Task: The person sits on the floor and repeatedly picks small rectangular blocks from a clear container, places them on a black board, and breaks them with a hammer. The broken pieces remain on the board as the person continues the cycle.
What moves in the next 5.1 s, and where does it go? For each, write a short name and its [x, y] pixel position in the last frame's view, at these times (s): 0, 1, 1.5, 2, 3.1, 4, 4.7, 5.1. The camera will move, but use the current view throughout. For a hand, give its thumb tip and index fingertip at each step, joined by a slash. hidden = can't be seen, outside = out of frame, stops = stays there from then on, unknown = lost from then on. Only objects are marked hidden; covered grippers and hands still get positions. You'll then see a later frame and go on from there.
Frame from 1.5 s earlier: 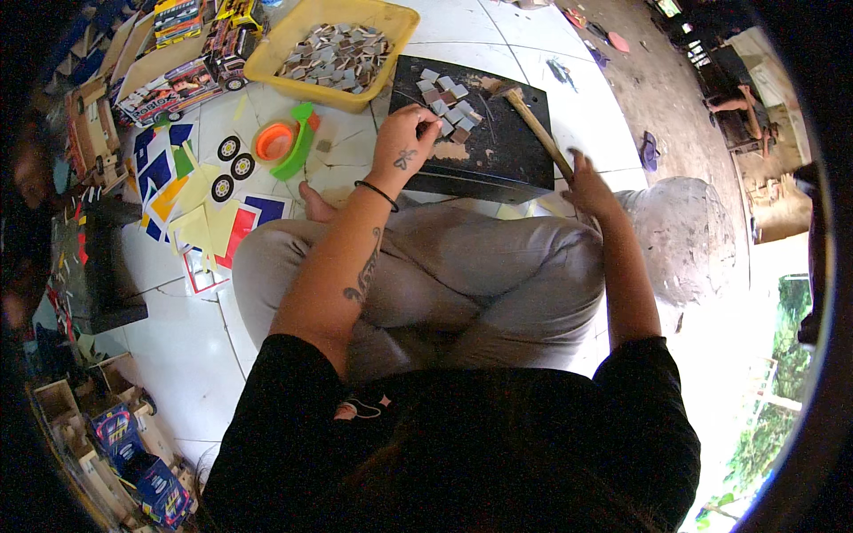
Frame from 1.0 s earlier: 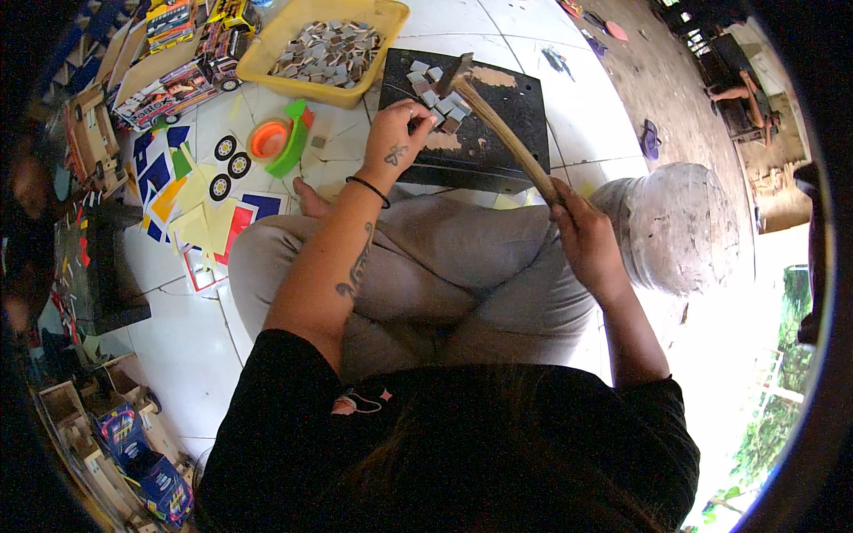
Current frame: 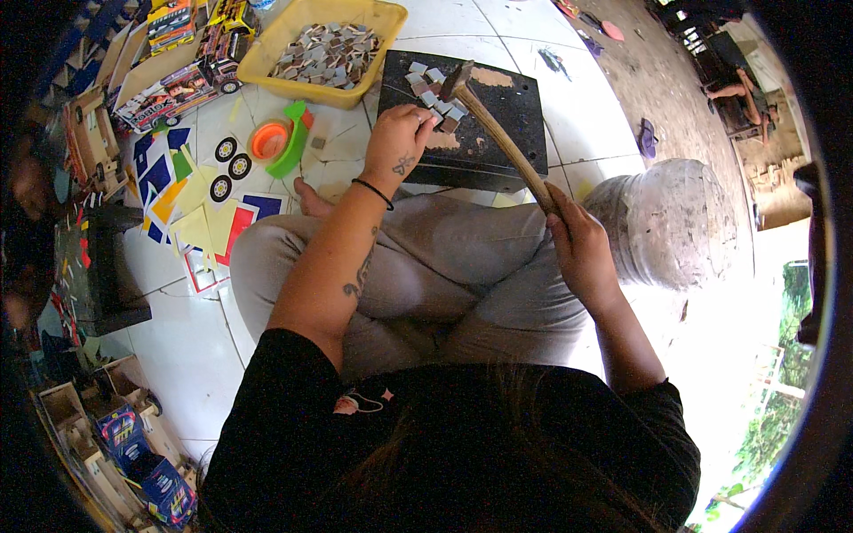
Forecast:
wooden-handled hammer: [509, 148] [503, 157] [548, 119] [532, 120] [544, 138] [544, 138] [546, 128] [523, 138]
left hand: [433, 121]/[427, 119] [431, 123]/[426, 121] [424, 120]/[420, 115] [429, 118]/[411, 109] [433, 135]/[428, 126] stops
right hand: [553, 219]/[550, 180] [546, 222]/[538, 176] [570, 163]/[573, 142] [522, 140]/[525, 127] [448, 113]/[450, 111] [443, 119]/[446, 118] [557, 159]/[562, 134] [557, 214]/[559, 173]

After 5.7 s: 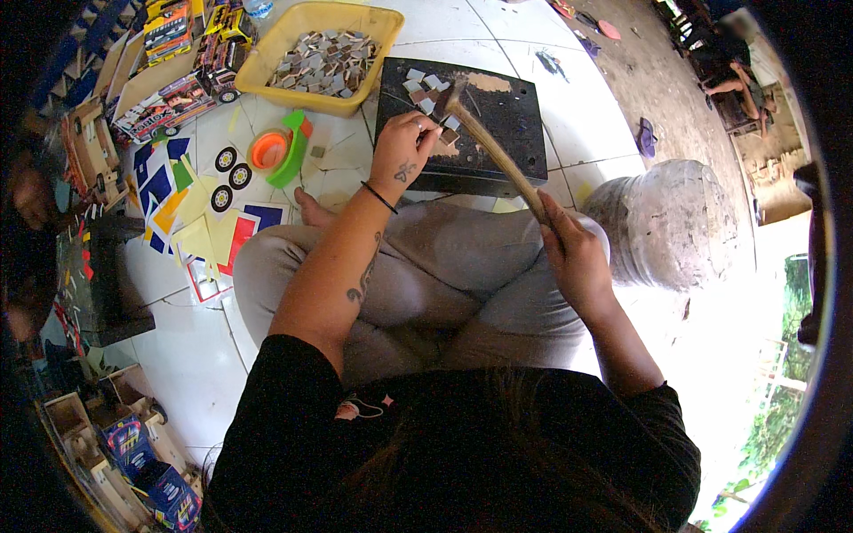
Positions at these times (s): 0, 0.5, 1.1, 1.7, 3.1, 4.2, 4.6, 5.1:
wooden-handled hammer: [507, 165] [508, 165] [545, 124] [542, 137] [549, 147] [549, 147] [549, 147] [543, 140]
left hand: [436, 130]/[430, 130] [437, 131]/[431, 129] [438, 130]/[432, 129] [414, 103]/[406, 86] [431, 138]/[428, 129] [434, 135]/[426, 125] [434, 135]/[426, 125] [439, 127]/[434, 126]
right hand: [545, 230]/[546, 186] [547, 227]/[545, 186] [566, 190]/[570, 158] [531, 131]/[536, 115] [465, 119]/[470, 118] [441, 119]/[445, 120] [441, 121]/[445, 120] [552, 164]/[555, 129]

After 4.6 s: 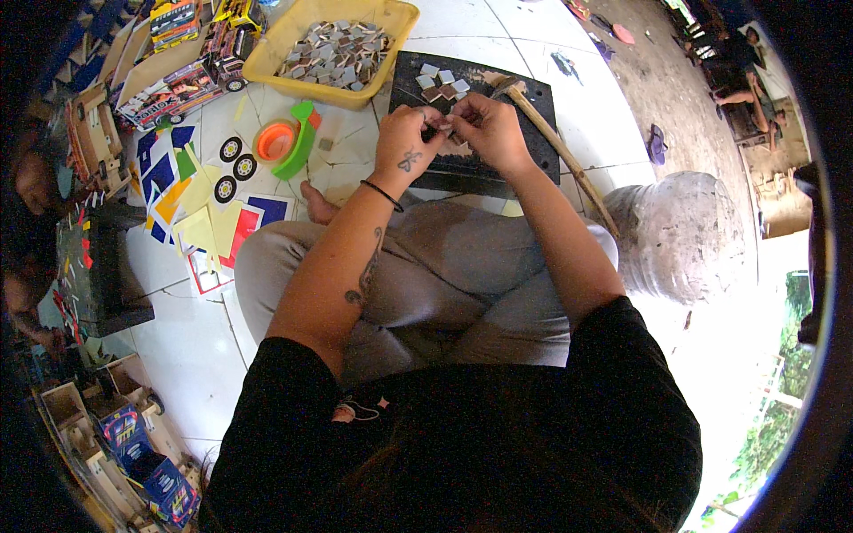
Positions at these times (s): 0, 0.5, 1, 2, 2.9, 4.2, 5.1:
wooden-handled hammer: [562, 151] [556, 144] [536, 149] [537, 146] [554, 143] [563, 158] [563, 158]
left hand: [446, 133]/[438, 122] [452, 125]/[447, 124] [447, 124]/[443, 121] [448, 124]/[442, 122] [353, 50]/[339, 44] [422, 143]/[417, 137] [429, 138]/[427, 127]
right hand: [455, 119]/[458, 118] [564, 168]/[568, 132] [564, 205]/[563, 179] [557, 210]/[558, 180] [563, 157]/[569, 138] [467, 131]/[468, 126] [447, 121]/[451, 118]

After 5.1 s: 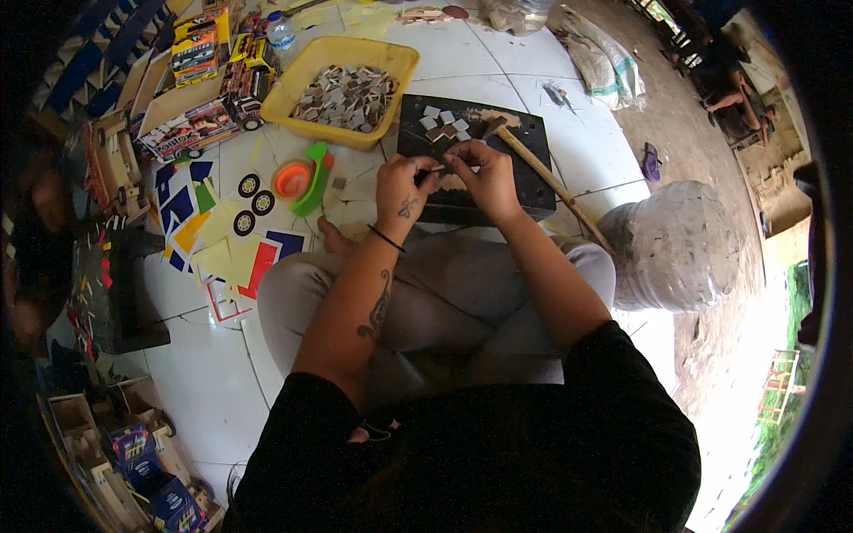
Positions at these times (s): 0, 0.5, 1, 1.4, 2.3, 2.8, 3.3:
wooden-handled hammer: [552, 181] [552, 181] [552, 181] [552, 181] [552, 181] [538, 161] [512, 194]
right hand: [450, 159]/[453, 155] [447, 159]/[451, 153] [446, 159]/[447, 152] [448, 161]/[448, 152] [509, 165]/[514, 133] [571, 220]/[570, 198] [545, 264]/[547, 231]

